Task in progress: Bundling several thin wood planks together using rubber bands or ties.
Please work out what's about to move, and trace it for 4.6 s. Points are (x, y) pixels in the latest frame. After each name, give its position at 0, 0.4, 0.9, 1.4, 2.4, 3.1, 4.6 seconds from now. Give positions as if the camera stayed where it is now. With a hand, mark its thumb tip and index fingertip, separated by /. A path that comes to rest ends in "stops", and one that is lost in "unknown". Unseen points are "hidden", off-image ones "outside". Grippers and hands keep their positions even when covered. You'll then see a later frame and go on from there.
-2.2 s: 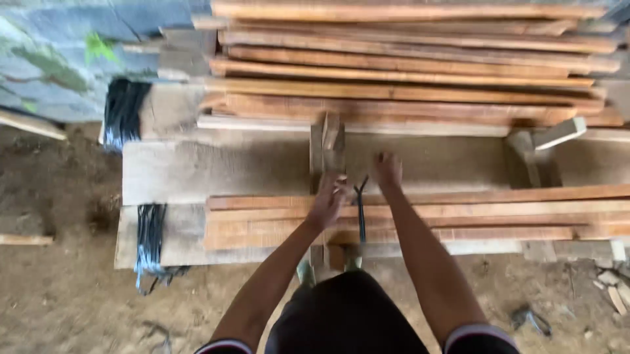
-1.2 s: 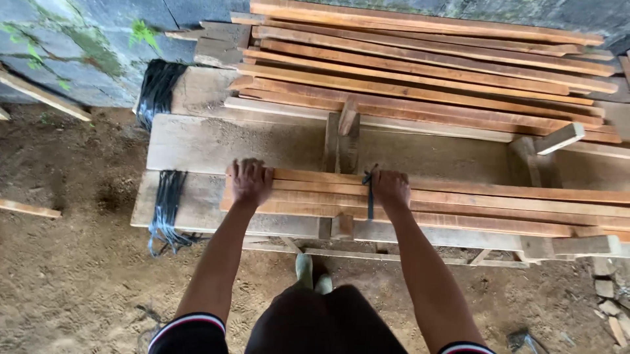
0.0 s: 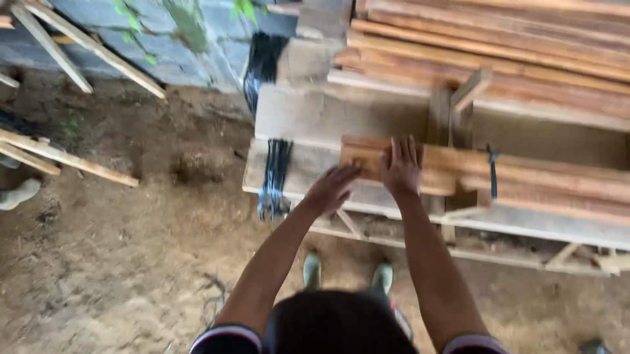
black rubber tie strip: hidden hidden (273, 178) (332, 167) (480, 138) (548, 136) (607, 163)
left hand: (352, 194)/(364, 173) (292, 151)/(288, 147) (279, 146)/(277, 152) (320, 128)/(324, 139) (412, 124)/(409, 130) (529, 127)/(526, 132) (576, 222)/(587, 171)
right hand: (383, 155)/(393, 138) (385, 159)/(393, 142) (384, 159)/(391, 143) (380, 154)/(376, 148) (588, 176)/(588, 185) (578, 143)/(566, 140) (621, 163)/(609, 171)

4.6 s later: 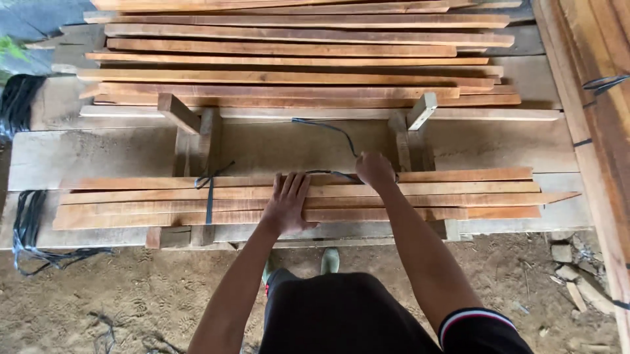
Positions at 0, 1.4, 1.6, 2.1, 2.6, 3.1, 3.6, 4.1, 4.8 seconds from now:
black rubber tie strip: (356, 157) (364, 156) (364, 156) (389, 163) (375, 189) (377, 197) (400, 211) (373, 188) (349, 192)
left hand: (314, 225)/(310, 174) (315, 223)/(317, 195) (328, 240)/(331, 237) (352, 222)/(352, 219) (351, 232)/(363, 220) (356, 234)/(364, 224) (366, 232)/(369, 224) (367, 160)/(369, 157) (358, 160)/(361, 157)
right hand: (362, 157)/(364, 164) (366, 159)/(364, 165) (364, 161)/(364, 169) (365, 164)/(365, 174) (378, 166)/(374, 161) (383, 243)/(380, 226) (416, 191)/(403, 179) (384, 151)/(382, 151) (389, 152)/(382, 145)

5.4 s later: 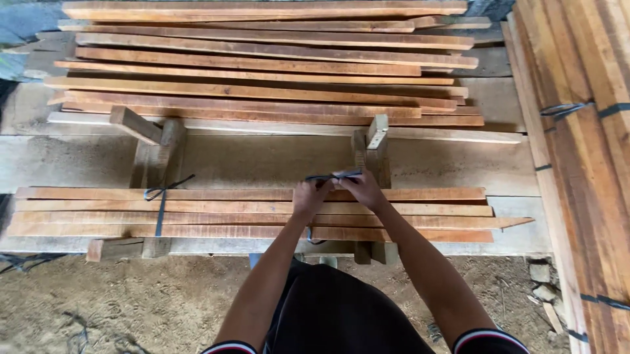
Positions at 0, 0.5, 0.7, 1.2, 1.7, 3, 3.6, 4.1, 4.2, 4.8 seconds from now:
black rubber tie strip: (312, 202) (313, 211) (314, 211) (323, 206) (323, 205) (337, 201) (338, 201) (333, 201) (331, 201) (336, 199)
left hand: (337, 177)/(321, 198) (333, 189)/(332, 187) (330, 185)/(331, 188) (324, 187)/(325, 183) (323, 180)/(321, 190) (340, 173)/(344, 168) (335, 175)/(334, 185) (322, 174)/(324, 176) (324, 174)/(324, 172) (329, 178)/(329, 180)
right hand: (338, 180)/(335, 181) (340, 177)/(340, 180) (333, 189)/(333, 189) (337, 183)/(331, 180) (337, 185)/(329, 177) (345, 159)/(342, 160) (348, 161)/(352, 167) (344, 173)/(343, 173) (342, 176)/(341, 175) (338, 148)/(345, 154)

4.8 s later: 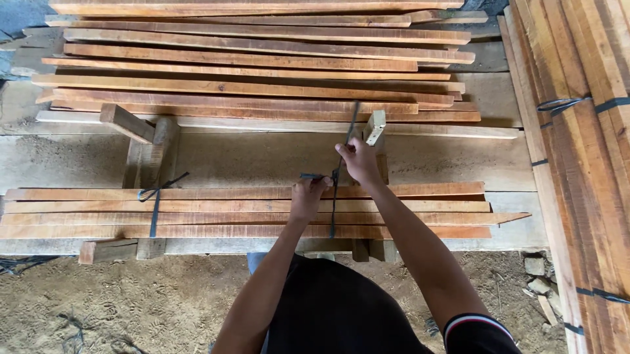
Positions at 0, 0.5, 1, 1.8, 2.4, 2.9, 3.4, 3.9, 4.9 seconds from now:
left hand: (328, 175)/(328, 177) (331, 160)/(339, 175) (334, 199)/(333, 217) (329, 192)/(337, 201) (337, 174)/(341, 189) (332, 194)/(339, 203) (333, 193)/(339, 205) (321, 184)/(324, 201) (325, 163)/(326, 181)
right hand: (337, 145)/(343, 150) (343, 137)/(343, 145) (329, 143)/(333, 155) (318, 150)/(325, 158) (348, 151)/(350, 156) (326, 155)/(329, 165) (319, 164)/(327, 172) (318, 152)/(322, 162) (318, 150)/(324, 160)

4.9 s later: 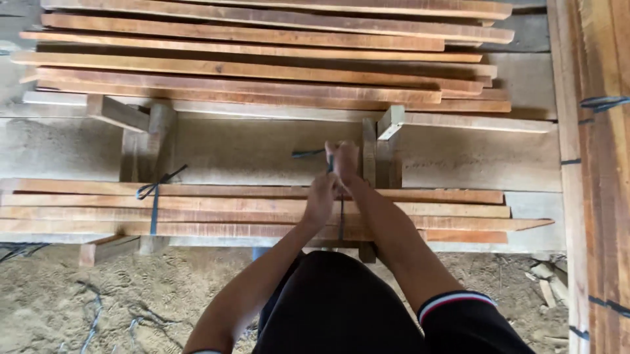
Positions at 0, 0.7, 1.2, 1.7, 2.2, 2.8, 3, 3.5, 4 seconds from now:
left hand: (334, 171)/(335, 192) (333, 198)/(339, 202) (340, 189)/(343, 202) (335, 196)/(333, 213) (336, 195)/(333, 208) (336, 176)/(332, 194) (338, 175)/(332, 185) (334, 179)/(333, 183) (342, 185)/(342, 198)
right hand: (324, 146)/(331, 157) (321, 153)/(327, 166) (324, 150)/(330, 162) (328, 148)/(332, 161) (321, 159)/(328, 166) (367, 173)/(367, 181) (360, 201)/(363, 204) (352, 214)/(341, 194) (350, 214)/(340, 199)

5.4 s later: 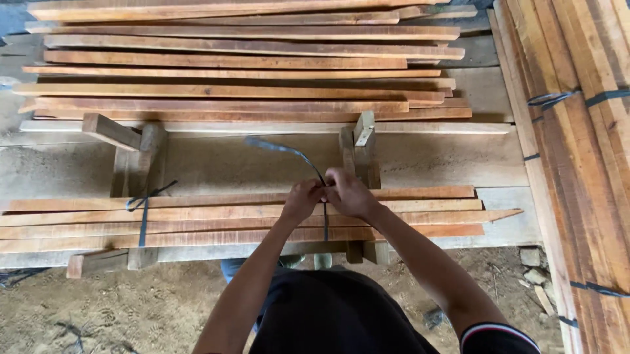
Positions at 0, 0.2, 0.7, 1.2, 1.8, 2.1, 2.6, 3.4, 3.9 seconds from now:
left hand: (328, 188)/(325, 190) (325, 188)/(323, 187) (322, 193)/(318, 189) (323, 195)/(310, 197) (320, 193)/(315, 191) (328, 202)/(318, 191) (321, 193)/(317, 194) (322, 194)/(319, 203) (322, 196)/(319, 208)
right hand: (329, 184)/(326, 172) (327, 196)/(326, 187) (326, 194)/(326, 190) (326, 193)/(327, 192) (326, 187)/(332, 189) (323, 184)/(329, 188) (322, 184)/(327, 185) (317, 170)/(324, 169) (318, 167)/(314, 161)

